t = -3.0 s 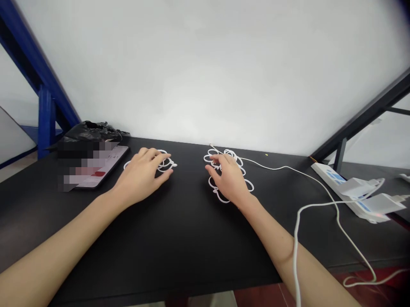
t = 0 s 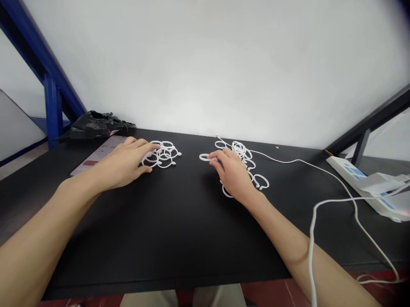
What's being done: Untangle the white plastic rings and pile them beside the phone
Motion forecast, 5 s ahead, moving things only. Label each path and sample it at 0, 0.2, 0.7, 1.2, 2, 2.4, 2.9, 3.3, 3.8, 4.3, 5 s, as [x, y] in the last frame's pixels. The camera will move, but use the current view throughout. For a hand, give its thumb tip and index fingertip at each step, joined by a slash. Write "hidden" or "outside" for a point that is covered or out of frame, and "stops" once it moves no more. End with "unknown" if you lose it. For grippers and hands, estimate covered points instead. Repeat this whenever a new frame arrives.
white plastic ring: [206, 157] [201, 162] [196, 170] [193, 171] [195, 177] [172, 155] [143, 146] hidden hidden hidden hidden
white plastic ring: hidden hidden hidden hidden hidden hidden hidden [230, 160] [224, 162] [200, 175] [199, 173]
left hand: [150, 164]/[159, 148] [149, 164]/[159, 149] [145, 163]/[157, 150] [180, 174]/[183, 154] [198, 184]/[193, 175] [177, 162]/[176, 150] [149, 150]/[146, 137] [147, 150]/[145, 137] [181, 164]/[185, 156] [204, 183]/[203, 168] [202, 180]/[202, 164]
right hand: [212, 161]/[209, 160] [209, 165]/[204, 161] [206, 170]/[200, 168] [204, 171]/[196, 170] [197, 171]/[197, 177] [212, 161]/[213, 156] [228, 163]/[231, 164] [228, 166]/[227, 166] [224, 163]/[223, 166] [204, 170]/[204, 170] [203, 165]/[205, 167]

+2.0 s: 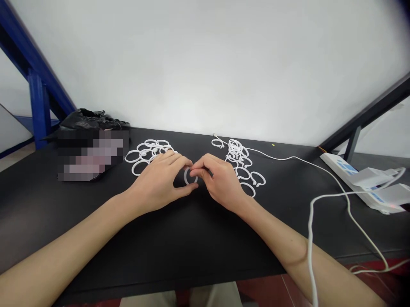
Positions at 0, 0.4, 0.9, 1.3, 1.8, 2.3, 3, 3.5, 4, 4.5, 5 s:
white plastic ring: [191, 176] [167, 154] [137, 146] hidden hidden hidden hidden hidden hidden hidden hidden
white plastic ring: hidden hidden hidden [227, 158] [220, 160] [196, 174] [196, 172] [151, 148] hidden hidden hidden
white plastic ring: hidden hidden hidden hidden hidden hidden hidden [221, 155] [214, 154] [196, 161] [190, 161]
white plastic ring: hidden hidden hidden hidden hidden hidden hidden [221, 160] [215, 160] [206, 160] [201, 164]
left hand: [195, 183]/[190, 174] [173, 161]/[172, 149] [144, 149]/[140, 135] [141, 149]/[139, 136] [177, 163]/[181, 155] [200, 182]/[200, 167] [198, 179]/[198, 163] [155, 150]/[153, 137] [188, 165]/[192, 150] [197, 164]/[197, 168] [191, 161]/[192, 155]
right hand: [194, 170]/[193, 176] [208, 159]/[209, 155] [225, 161]/[227, 163] [225, 165]/[223, 165] [221, 162]/[219, 164] [201, 169]/[200, 168] [199, 164]/[201, 166] [234, 148]/[232, 150] [215, 161]/[213, 163] [200, 166]/[198, 167] [208, 166]/[209, 168]

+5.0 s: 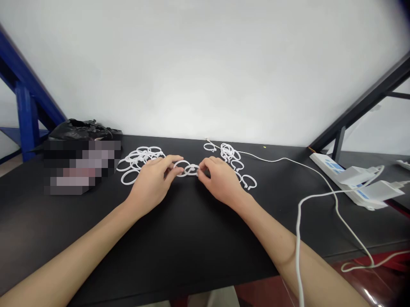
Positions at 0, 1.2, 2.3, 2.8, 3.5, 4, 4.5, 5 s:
white plastic ring: [181, 168] [186, 178] [148, 157] hidden hidden hidden hidden hidden
white plastic ring: [192, 170] hidden [211, 164] [186, 170] [187, 182] [132, 160] hidden hidden
left hand: [182, 168]/[183, 162] [194, 183]/[193, 171] [161, 166]/[159, 154] [184, 180]/[184, 160] [194, 189]/[186, 179] [149, 164]/[144, 154] [134, 166]/[126, 158] [148, 158]/[140, 152]
right hand: [199, 171]/[201, 173] [192, 170]/[188, 168] [208, 170]/[212, 168] [198, 174]/[192, 170] [190, 175]/[191, 179] [202, 165]/[202, 164] [215, 168]/[223, 174] [205, 177]/[207, 180]

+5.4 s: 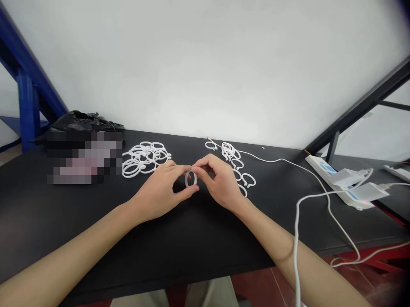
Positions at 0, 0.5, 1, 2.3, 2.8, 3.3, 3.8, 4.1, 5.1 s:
white plastic ring: [191, 179] [189, 179] [154, 153] hidden hidden hidden hidden hidden hidden
white plastic ring: [240, 191] [240, 191] [238, 191] [189, 176] [187, 176] [184, 173] [167, 155] [172, 156] hidden
white plastic ring: hidden hidden hidden [234, 170] [234, 170] [234, 170] hidden hidden [200, 171]
left hand: [197, 186]/[194, 174] [193, 185]/[192, 171] [161, 164]/[165, 149] [193, 186]/[192, 169] [194, 187]/[190, 171] [189, 180]/[186, 166] [172, 159]/[170, 144] [174, 159]/[170, 144] [206, 177]/[201, 165]
right hand: [193, 167]/[193, 169] [193, 170]/[192, 173] [218, 173]/[228, 177] [197, 178]/[193, 179] [194, 176]/[191, 173] [200, 165]/[200, 162] [216, 169]/[217, 171] [213, 169]/[212, 170] [202, 166]/[205, 170]

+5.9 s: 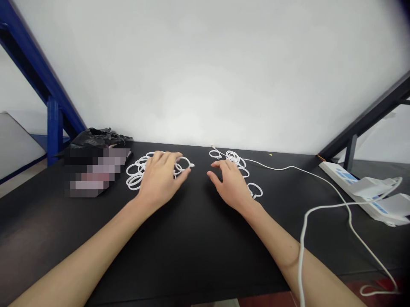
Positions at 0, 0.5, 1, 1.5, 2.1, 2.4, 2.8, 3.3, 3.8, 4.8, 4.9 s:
white plastic ring: [183, 164] [164, 159] hidden hidden hidden hidden hidden hidden hidden hidden hidden
white plastic ring: hidden hidden [220, 166] [198, 184] [197, 187] [197, 188] [197, 185] [197, 183] [178, 168] hidden hidden
left hand: [187, 168]/[182, 157] [168, 158]/[165, 150] [185, 171]/[188, 166] [201, 191]/[200, 177] [203, 188]/[202, 179] [204, 191]/[202, 184] [203, 190]/[205, 178] [202, 189]/[203, 177] [183, 173]/[183, 162] [177, 179]/[184, 164] [180, 180]/[187, 164]
right hand: [210, 172]/[212, 168] [219, 172]/[220, 170] [224, 163]/[221, 161] [203, 177]/[202, 178] [202, 177]/[204, 182] [202, 177]/[204, 183] [200, 179]/[205, 183] [199, 179]/[204, 183] [208, 173]/[208, 169] [210, 166]/[210, 174] [209, 166]/[210, 176]

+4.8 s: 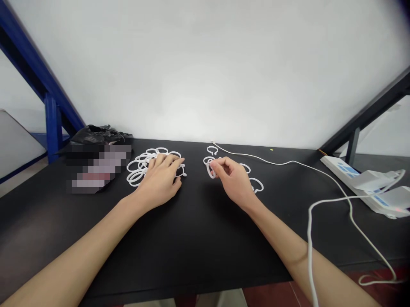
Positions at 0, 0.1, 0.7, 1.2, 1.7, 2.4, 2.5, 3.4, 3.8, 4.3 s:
white plastic ring: [211, 170] [209, 173] [198, 178] [190, 172] [180, 165] [186, 168] [186, 168] hidden hidden hidden
white plastic ring: [209, 159] [209, 159] [209, 159] [209, 159] [209, 159] [205, 163] [200, 167] [193, 177] [195, 175] [197, 182]
left hand: [179, 175]/[186, 160] [182, 176]/[188, 160] [200, 185]/[204, 173] [194, 179]/[193, 165] [181, 170]/[184, 158] [190, 173]/[194, 161] [194, 175]/[196, 163] [198, 184]/[197, 167] [200, 185]/[197, 167] [206, 192]/[200, 176]
right hand: [212, 161]/[212, 170] [211, 161]/[212, 172] [202, 174]/[201, 171] [207, 168]/[206, 165] [212, 168]/[211, 161] [208, 170]/[206, 170] [205, 174]/[202, 174] [203, 179]/[198, 182] [202, 176]/[200, 170] [201, 177]/[203, 181]

